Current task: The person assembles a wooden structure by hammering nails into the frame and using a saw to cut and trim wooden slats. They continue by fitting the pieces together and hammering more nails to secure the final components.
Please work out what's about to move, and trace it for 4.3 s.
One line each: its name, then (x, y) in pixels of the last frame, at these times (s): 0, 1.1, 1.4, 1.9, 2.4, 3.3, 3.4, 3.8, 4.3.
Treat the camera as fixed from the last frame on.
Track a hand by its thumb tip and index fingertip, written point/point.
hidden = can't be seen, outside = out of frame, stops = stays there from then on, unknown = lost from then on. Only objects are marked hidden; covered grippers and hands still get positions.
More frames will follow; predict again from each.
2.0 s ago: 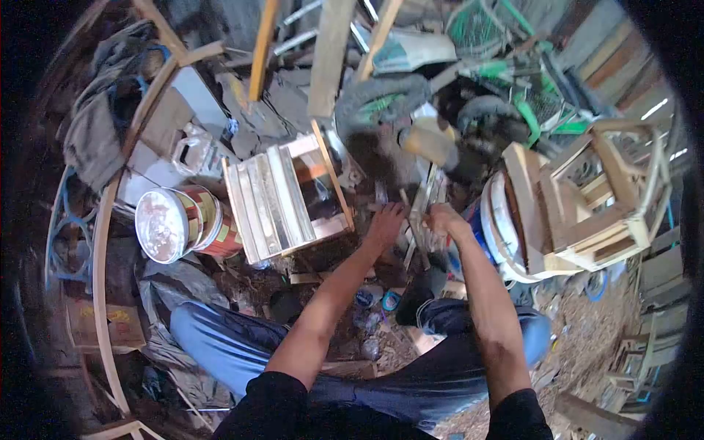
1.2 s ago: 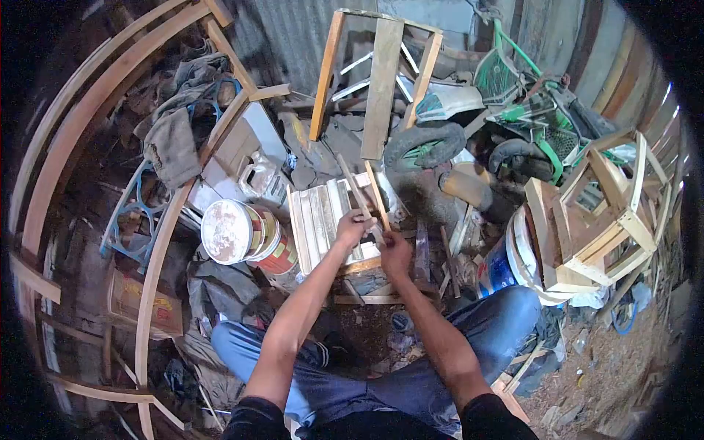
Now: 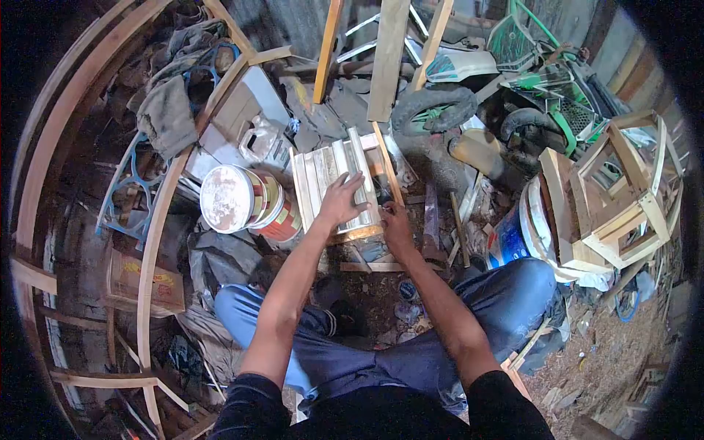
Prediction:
slatted wooden crate: (344, 189) (346, 190) (348, 185) (367, 191) (371, 165) (348, 173) (350, 173) (358, 171) (358, 176)
left hand: (370, 208)/(361, 177) (307, 196)/(281, 197) (328, 186)/(306, 200) (341, 171)/(316, 180) (342, 146)/(337, 130) (303, 192)/(302, 202) (306, 194)/(302, 204) (325, 196)/(317, 199) (432, 260)/(430, 253)
right hand: (383, 223)/(380, 211) (392, 195)/(403, 182) (387, 178)/(396, 174) (410, 183)/(417, 187) (373, 202)/(382, 193) (396, 174)/(400, 168) (396, 175)/(397, 168) (421, 185)/(421, 178) (430, 267)/(437, 249)

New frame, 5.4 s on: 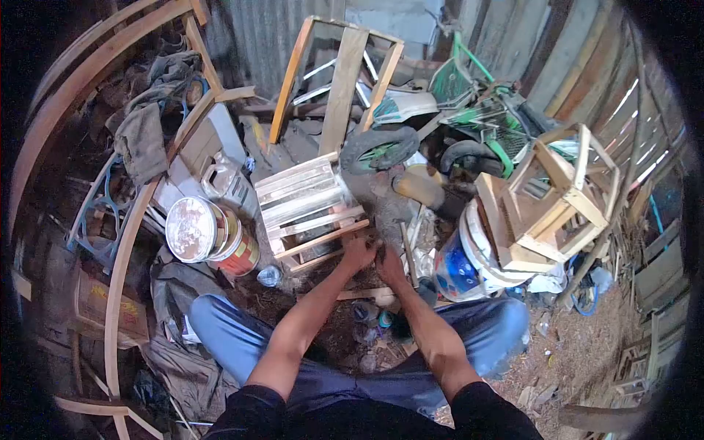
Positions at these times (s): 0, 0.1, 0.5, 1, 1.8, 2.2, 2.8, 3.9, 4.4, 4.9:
hand saw: (378, 240) (391, 234) (418, 200) (387, 210) (367, 218) (369, 209) (370, 209) (369, 222) (362, 216) (363, 209)
left hand: (380, 242)/(374, 238) (390, 229)/(380, 234) (331, 220)/(328, 212) (331, 226)/(329, 214) (329, 219)/(329, 211) (311, 226)/(316, 215) (311, 226)/(314, 217) (311, 226)/(313, 217) (345, 211)/(343, 205) (351, 215)/(352, 211)
right hand: (377, 258)/(382, 241) (384, 247)/(390, 231) (407, 240)/(404, 252) (383, 239)/(388, 253) (363, 247)/(372, 257) (362, 237)/(369, 245) (366, 241)/(372, 245) (370, 248)/(375, 244) (372, 246)/(374, 254) (378, 244)/(377, 253)

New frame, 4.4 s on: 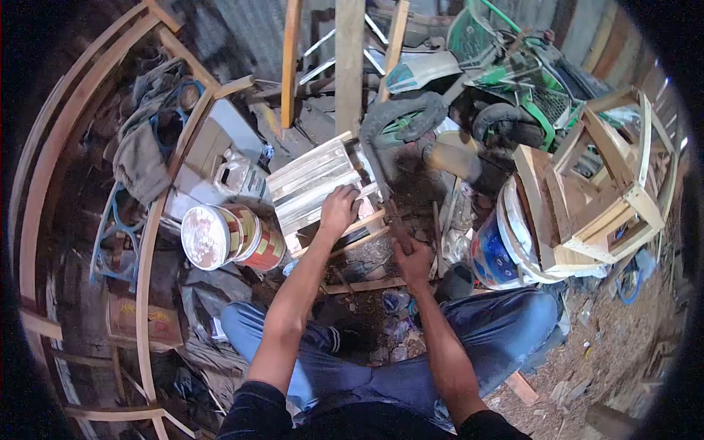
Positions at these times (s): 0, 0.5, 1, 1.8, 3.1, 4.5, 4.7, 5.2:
thin wooden slat: (329, 210) (335, 216) (331, 229) stops
hand saw: (386, 200) (389, 194) (383, 213) (379, 224) (374, 211) (377, 211) (376, 205) (387, 219)
left hand: (361, 202)/(358, 194) (368, 205)/(369, 201) (367, 213)/(367, 209) (367, 210)/(361, 212) (374, 215)/(359, 215) (373, 218)/(363, 219) (372, 214)/(358, 213) (368, 221)/(368, 211)
right hand: (393, 241)/(397, 248) (398, 240)/(399, 250) (395, 255)/(400, 254) (389, 269)/(397, 274) (385, 246)/(395, 257) (390, 248)/(399, 255) (387, 235)/(399, 242) (399, 264)/(401, 257)

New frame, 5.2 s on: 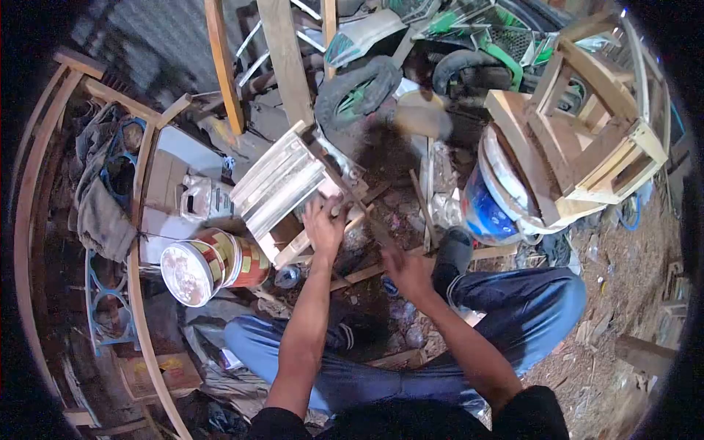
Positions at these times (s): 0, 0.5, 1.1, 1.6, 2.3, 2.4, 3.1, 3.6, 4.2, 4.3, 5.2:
thin wooden slat: (309, 234) (306, 239) (302, 240) (303, 231) (305, 233) (306, 235) (306, 232) (297, 225) (305, 215) (304, 214) (294, 253)
hand saw: (361, 207) (361, 208) (376, 223) (363, 221) (333, 192) (341, 195) (339, 222) (338, 213) (352, 203) (349, 203) (346, 238)
left hand: (343, 212)/(340, 201) (345, 207)/(337, 202) (343, 206)/(332, 201) (346, 210)/(336, 204) (341, 206)/(331, 197) (341, 206)/(331, 198) (347, 210)/(338, 200) (336, 207)/(330, 194) (339, 200)/(337, 188) (339, 199)/(334, 188) (319, 225)/(310, 216)
right hand: (387, 253)/(387, 243) (381, 249)/(383, 236) (394, 260)/(399, 260) (386, 266)/(396, 271) (356, 209)/(367, 209) (374, 224)/(382, 222) (364, 260)/(377, 254) (369, 251)/(381, 249) (386, 245)/(398, 248) (384, 246)/(394, 247) (383, 275)/(397, 276)

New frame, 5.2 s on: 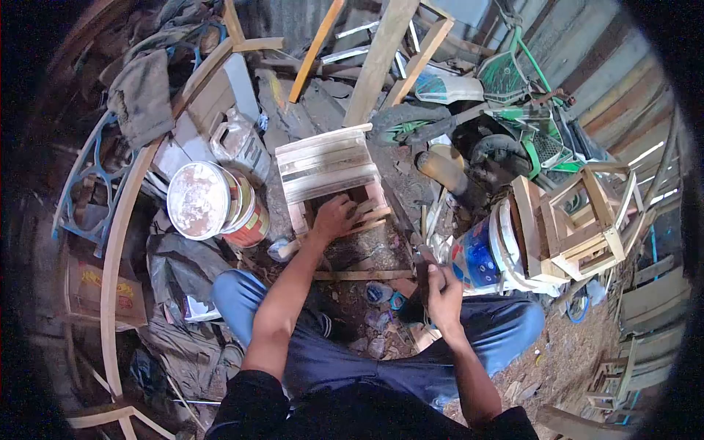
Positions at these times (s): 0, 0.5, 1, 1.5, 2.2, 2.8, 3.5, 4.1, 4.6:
thin wooden slat: (323, 229) (339, 212) (348, 214) (346, 214) (345, 219) (347, 217) (343, 188) stops
hand saw: (409, 231) (426, 228) (422, 221) (420, 217) (420, 224) (409, 210) (413, 205) (404, 205) (405, 199)
left hand: (359, 215)/(354, 204) (385, 208)/(382, 198) (393, 213)/(388, 202) (393, 211)/(390, 202) (390, 207)/(387, 199) (393, 218)/(392, 201) (376, 204)/(385, 191) (386, 171)/(368, 149) (386, 165)/(366, 144)
right hand: (433, 267)/(434, 273) (447, 267)/(447, 278) (442, 264)/(441, 270) (441, 257)/(441, 268) (442, 267)/(441, 272) (425, 248)/(428, 252) (422, 230)/(415, 242) (402, 233)/(400, 240) (408, 228)/(408, 239)

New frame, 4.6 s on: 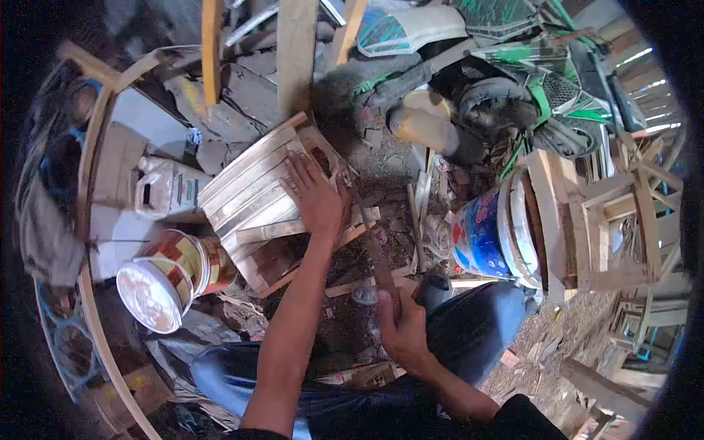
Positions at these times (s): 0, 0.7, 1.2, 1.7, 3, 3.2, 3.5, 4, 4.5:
thin wooden slat: (288, 228) (287, 213) (302, 211) (297, 209) (300, 229) (295, 232) (292, 238) stops
hand saw: (371, 240) (369, 197) (379, 212) (370, 200) (389, 253) (368, 244) (382, 223) (386, 226) (380, 221)
left hand: (338, 172)/(301, 152) (338, 170)/(303, 150) (333, 171)/(306, 151) (334, 171)/(308, 149) (333, 183)/(310, 153) (331, 186)/(311, 156) (340, 214)/(340, 195) (349, 225)/(346, 211) (345, 228)/(344, 216)
right hand: (381, 294)/(385, 297) (374, 232)/(382, 252) (380, 270)/(395, 244) (373, 232)/(376, 245) (406, 292)/(405, 283) (377, 306)/(383, 289) (411, 280)/(400, 296) (418, 276)/(410, 285) (412, 268)/(406, 276)

